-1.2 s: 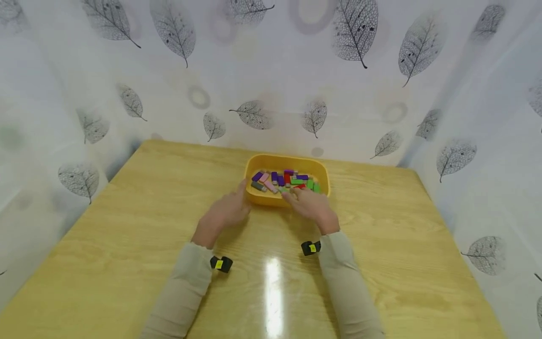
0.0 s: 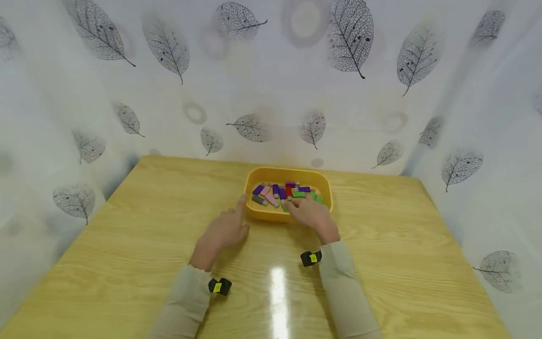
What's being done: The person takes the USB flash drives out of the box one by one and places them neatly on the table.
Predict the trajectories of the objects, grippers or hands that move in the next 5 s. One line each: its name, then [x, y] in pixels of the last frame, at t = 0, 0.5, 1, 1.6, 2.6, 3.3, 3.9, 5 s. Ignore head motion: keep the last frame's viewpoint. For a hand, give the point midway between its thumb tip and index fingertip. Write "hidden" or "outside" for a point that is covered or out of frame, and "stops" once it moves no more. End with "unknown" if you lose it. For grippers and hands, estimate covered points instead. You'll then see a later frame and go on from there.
left hand: [246, 209] [247, 209] [256, 192] [255, 193] unknown
right hand: [286, 201] [287, 202] [286, 202] [285, 201] [292, 211] [292, 211] [289, 212] [291, 204]

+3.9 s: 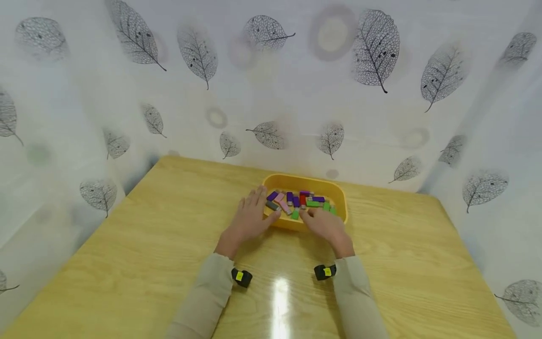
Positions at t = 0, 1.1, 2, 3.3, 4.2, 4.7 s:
red USB flash drive: hidden hidden [324, 202] [321, 211] [316, 246] [318, 251]
right hand: [304, 220] [307, 212] [321, 202] [320, 205] [314, 254] [318, 251]

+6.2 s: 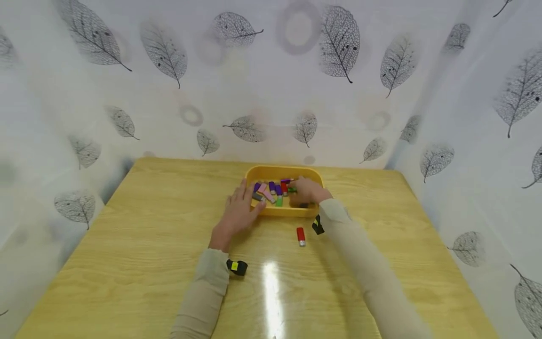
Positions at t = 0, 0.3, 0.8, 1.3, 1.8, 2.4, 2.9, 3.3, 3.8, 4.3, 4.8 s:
green USB flash drive: [292, 189] hidden hidden hidden [288, 193] [290, 193] [290, 193] [289, 193] [290, 195] [287, 196] [285, 206]
right hand: [288, 195] [287, 195] [286, 195] [286, 196] [288, 201] [285, 201] [286, 199] [286, 199] [288, 201] [284, 198] [284, 212]

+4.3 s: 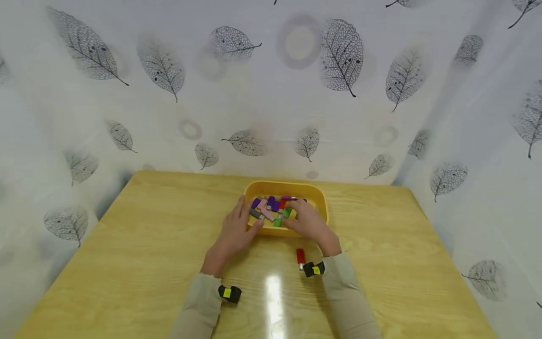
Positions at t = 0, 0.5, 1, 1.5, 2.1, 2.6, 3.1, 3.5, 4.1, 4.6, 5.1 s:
green USB flash drive: [287, 213] [284, 223] [281, 240] [282, 250] stops
right hand: [283, 214] [283, 231] [278, 245] [282, 256] [280, 254] [278, 251] [301, 231] stops

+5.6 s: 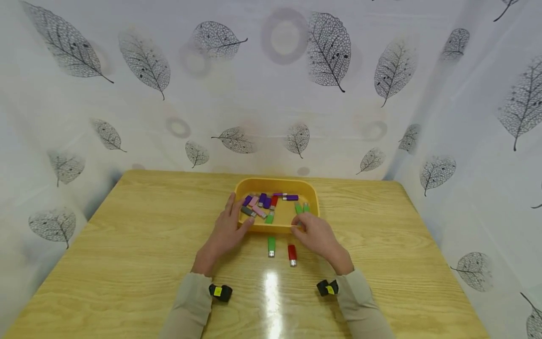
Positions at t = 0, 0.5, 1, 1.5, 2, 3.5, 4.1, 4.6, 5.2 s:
right hand: [292, 229] [291, 229] [290, 222] [283, 209] stops

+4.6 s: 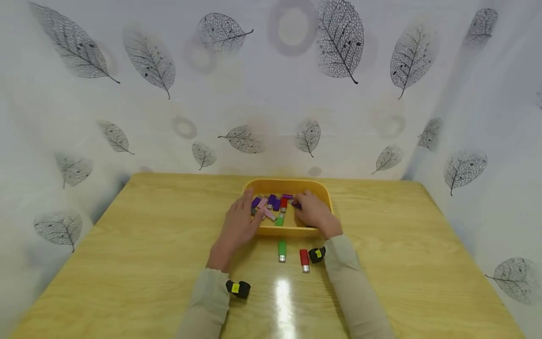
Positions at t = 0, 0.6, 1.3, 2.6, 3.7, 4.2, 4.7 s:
purple USB flash drive: [296, 204] [295, 207] [294, 210] [309, 220] [310, 254] stops
right hand: [295, 207] [294, 209] [292, 212] [308, 223] [311, 261] [306, 257] [298, 216]

